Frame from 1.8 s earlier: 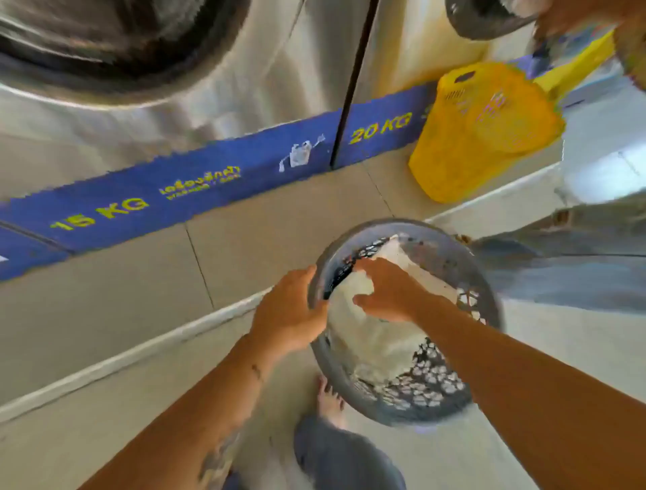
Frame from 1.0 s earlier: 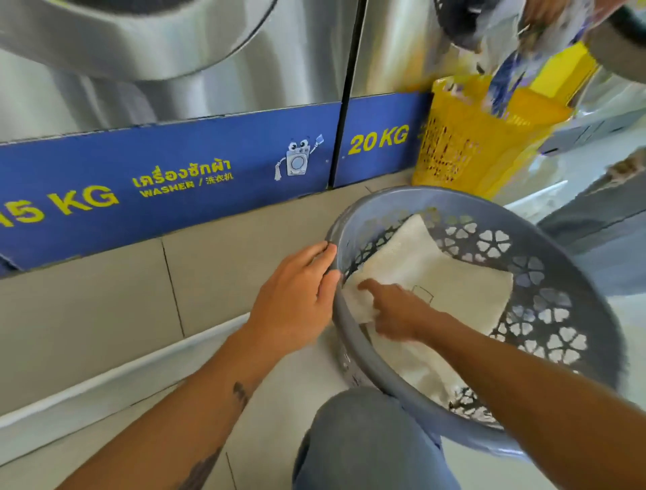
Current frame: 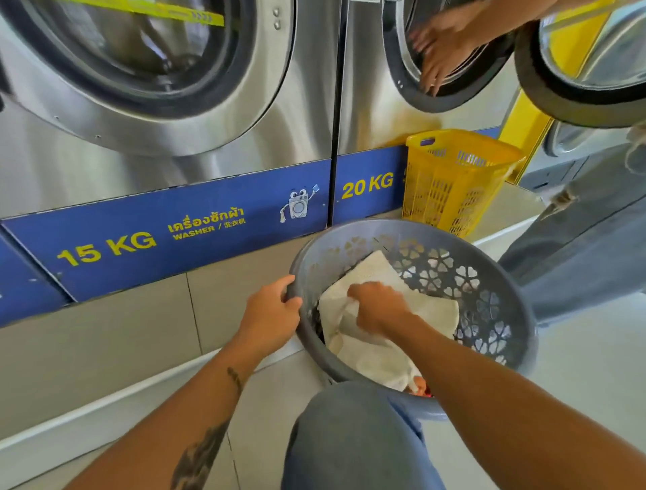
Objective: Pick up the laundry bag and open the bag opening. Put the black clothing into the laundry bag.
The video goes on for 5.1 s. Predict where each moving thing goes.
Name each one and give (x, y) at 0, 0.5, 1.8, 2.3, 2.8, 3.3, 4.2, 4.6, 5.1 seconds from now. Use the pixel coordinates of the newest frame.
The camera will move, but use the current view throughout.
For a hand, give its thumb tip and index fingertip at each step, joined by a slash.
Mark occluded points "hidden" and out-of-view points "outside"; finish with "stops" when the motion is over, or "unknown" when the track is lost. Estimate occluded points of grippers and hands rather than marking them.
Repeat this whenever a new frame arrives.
cream mesh laundry bag: (382, 321) (332, 274) (199, 355) (239, 330) (271, 358) (281, 348) (258, 331) (259, 333) (255, 341)
black clothing: hidden (374, 328) (374, 328) (374, 328) (374, 328) (379, 318) (311, 270) (293, 277) (287, 290)
left hand: (295, 297)/(293, 274) (301, 261)/(288, 238) (153, 333)/(184, 292) (195, 312)/(212, 270) (246, 321)/(258, 279) (253, 313)/(271, 279) (228, 298)/(242, 260) (230, 293)/(248, 258) (227, 299)/(243, 262)
right hand: (362, 310)/(352, 293) (352, 193)/(329, 177) (236, 325)/(225, 298) (271, 299)/(256, 288) (352, 311)/(340, 290) (369, 360)/(360, 342) (297, 315)/(281, 287) (309, 296)/(303, 280) (324, 295)/(315, 278)

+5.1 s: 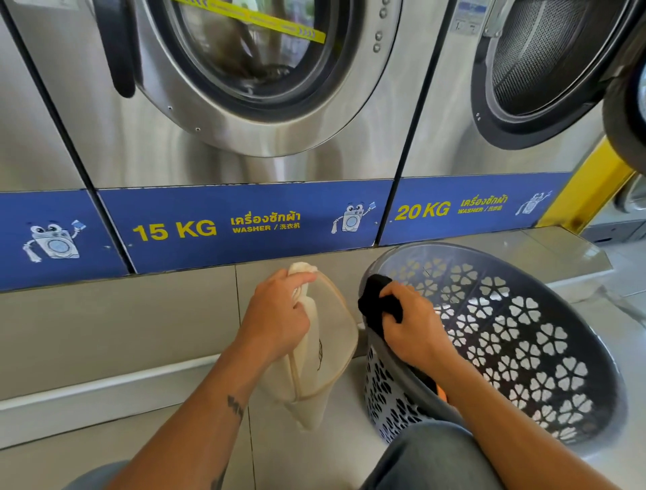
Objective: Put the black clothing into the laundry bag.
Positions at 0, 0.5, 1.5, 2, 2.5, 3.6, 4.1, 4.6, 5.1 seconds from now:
cream mesh laundry bag: (315, 349) (274, 352) (294, 347) (292, 350) (311, 351) (299, 350) (310, 355) stops
black clothing: (382, 308) (336, 305) (348, 307) (358, 326) (356, 306) (359, 316) (352, 318) (350, 333) (339, 367)
left hand: (294, 302)/(314, 268) (272, 301)/(296, 264) (292, 292)/(319, 252) (280, 295)/(315, 262) (295, 298)/(327, 260) (286, 297)/(317, 260) (299, 302)/(332, 273) (285, 298)/(318, 266) (303, 301)/(333, 271)
right hand: (386, 315)/(378, 297) (322, 363)/(312, 350) (333, 350)/(327, 335) (372, 341)/(379, 291) (329, 328)/(347, 289) (339, 344)/(336, 289) (347, 331)/(351, 282) (363, 361)/(343, 302) (318, 392)/(306, 367)

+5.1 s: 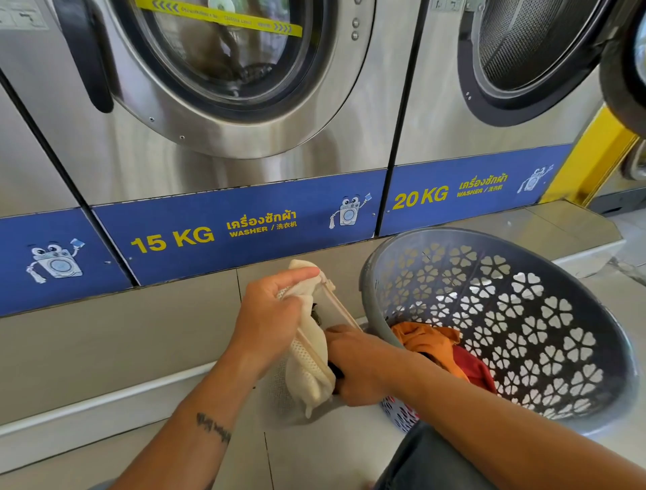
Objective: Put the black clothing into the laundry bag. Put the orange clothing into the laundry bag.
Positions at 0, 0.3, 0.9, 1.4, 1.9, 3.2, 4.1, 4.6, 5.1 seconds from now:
cream mesh laundry bag: (306, 354) (306, 349) (328, 375) (345, 381) (340, 379) (324, 353) (324, 364) (306, 372) (306, 364)
black clothing: (331, 366) (320, 327) (355, 373) (373, 378) (369, 375) hidden hidden (358, 397) hidden
orange clothing: (429, 343) (429, 343) (429, 343) (435, 342) (428, 342) (341, 359) (369, 385) (317, 365) (346, 355)
left hand: (297, 301)/(323, 268) (278, 299)/(307, 269) (304, 327)/(331, 298) (320, 334)/(345, 312) (317, 327)/(343, 309) (299, 300)/(322, 266) (307, 307)/(325, 276) (296, 314)/(314, 281) (295, 326)/(313, 289)
right hand: (320, 390)/(307, 366) (341, 370)/(328, 341) (402, 308)/(396, 295) (420, 353)/(413, 317) (414, 342)/(411, 341) (373, 323)/(384, 296) (381, 346)/(370, 307) (337, 347)/(315, 325) (328, 375)/(317, 364)

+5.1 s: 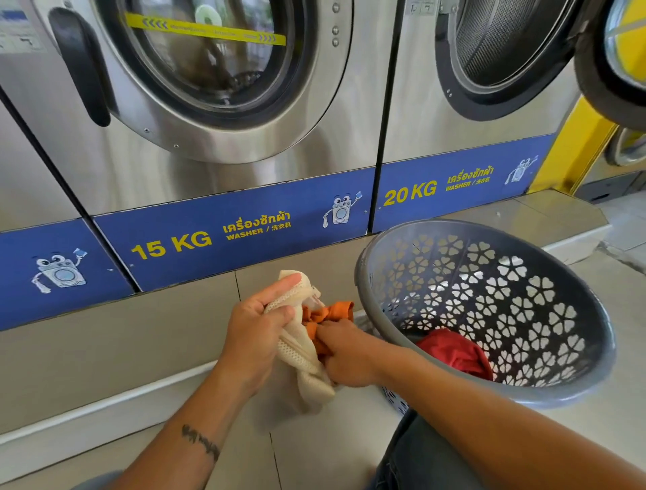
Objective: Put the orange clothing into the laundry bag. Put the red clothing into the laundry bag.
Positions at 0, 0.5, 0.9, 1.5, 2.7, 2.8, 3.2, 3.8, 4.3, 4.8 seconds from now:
cream mesh laundry bag: (301, 349) (291, 356) (304, 349) (299, 356) (350, 366) (353, 365) (349, 368) (339, 346) (306, 324) (292, 328)
black clothing: hidden hidden hidden hidden (386, 367) (388, 366) (387, 368) (386, 347) hidden hidden
orange clothing: (325, 321) (322, 350) (317, 319) (312, 328) (361, 346) (363, 345) (362, 350) (356, 323) hidden hidden
red clothing: (456, 354) (456, 354) (456, 354) (456, 354) (443, 367) (444, 370) (443, 366) (413, 300) (391, 300) (377, 298)
left hand: (290, 314)/(304, 279) (280, 306)/(295, 271) (295, 304)/(307, 266) (274, 307)/(286, 269) (330, 315)/(330, 292) (335, 316)/(332, 290) (324, 335)/(334, 307) (307, 290)/(315, 257) (290, 273)/(290, 239) (274, 274)/(277, 235)
right hand: (324, 361)/(314, 352) (329, 339)/(332, 323) (313, 339)/(290, 335) (327, 378)/(305, 329) (426, 379)/(400, 347) (427, 383)/(399, 348) (428, 369)/(421, 362) (421, 293)/(407, 285) (328, 314)/(315, 286) (321, 307)/(320, 314)

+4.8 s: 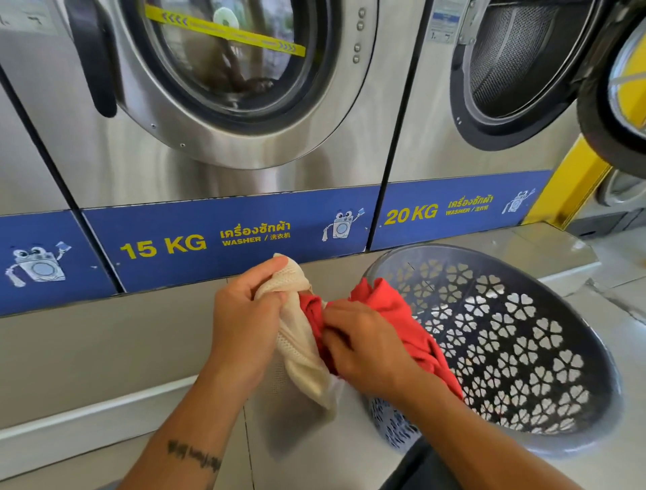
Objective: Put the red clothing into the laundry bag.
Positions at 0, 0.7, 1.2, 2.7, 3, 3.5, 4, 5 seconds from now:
cream mesh laundry bag: (296, 354) (296, 375) (296, 352) (233, 449) (197, 471) (212, 453) (201, 457) (265, 432)
red clothing: (389, 328) (372, 351) (376, 348) (271, 456) (254, 479) (254, 452) (233, 459) (237, 454)
left hand: (279, 293)/(287, 251) (275, 310)/(289, 270) (300, 296)/(315, 268) (218, 380)/(234, 380) (215, 388)/(223, 394) (215, 370)/(220, 389) (220, 364)/(225, 383) (237, 368)/(236, 389)
right hand: (326, 332)/(325, 340) (388, 338)/(390, 329) (315, 361)/(304, 346) (259, 412)/(251, 384) (241, 442)/(235, 419) (256, 413)/(271, 375) (225, 405)/(244, 382) (249, 444)/(273, 416)

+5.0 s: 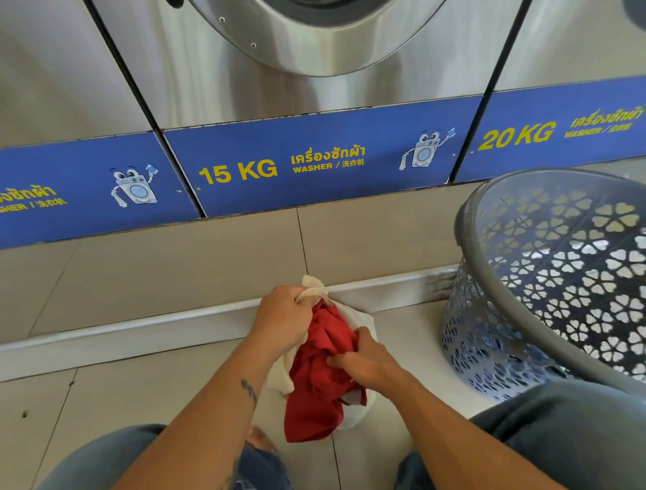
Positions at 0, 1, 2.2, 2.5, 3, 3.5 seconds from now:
cream mesh laundry bag: (343, 354) (324, 361) (325, 356) (324, 359) (306, 366) (321, 375)
red clothing: (318, 369) (308, 356) (319, 354) (322, 357) (327, 363) (325, 329)
left hand: (317, 292)/(317, 311) (293, 277)/(294, 298) (303, 289)/(315, 304) (286, 287)/(295, 304) (286, 295)/(294, 304) (302, 291)/(308, 302)
right hand: (327, 362)/(348, 340) (326, 346)/(326, 342) (334, 358)/(335, 316) (360, 336)/(359, 330) (340, 410)/(333, 348) (322, 337)/(314, 322)

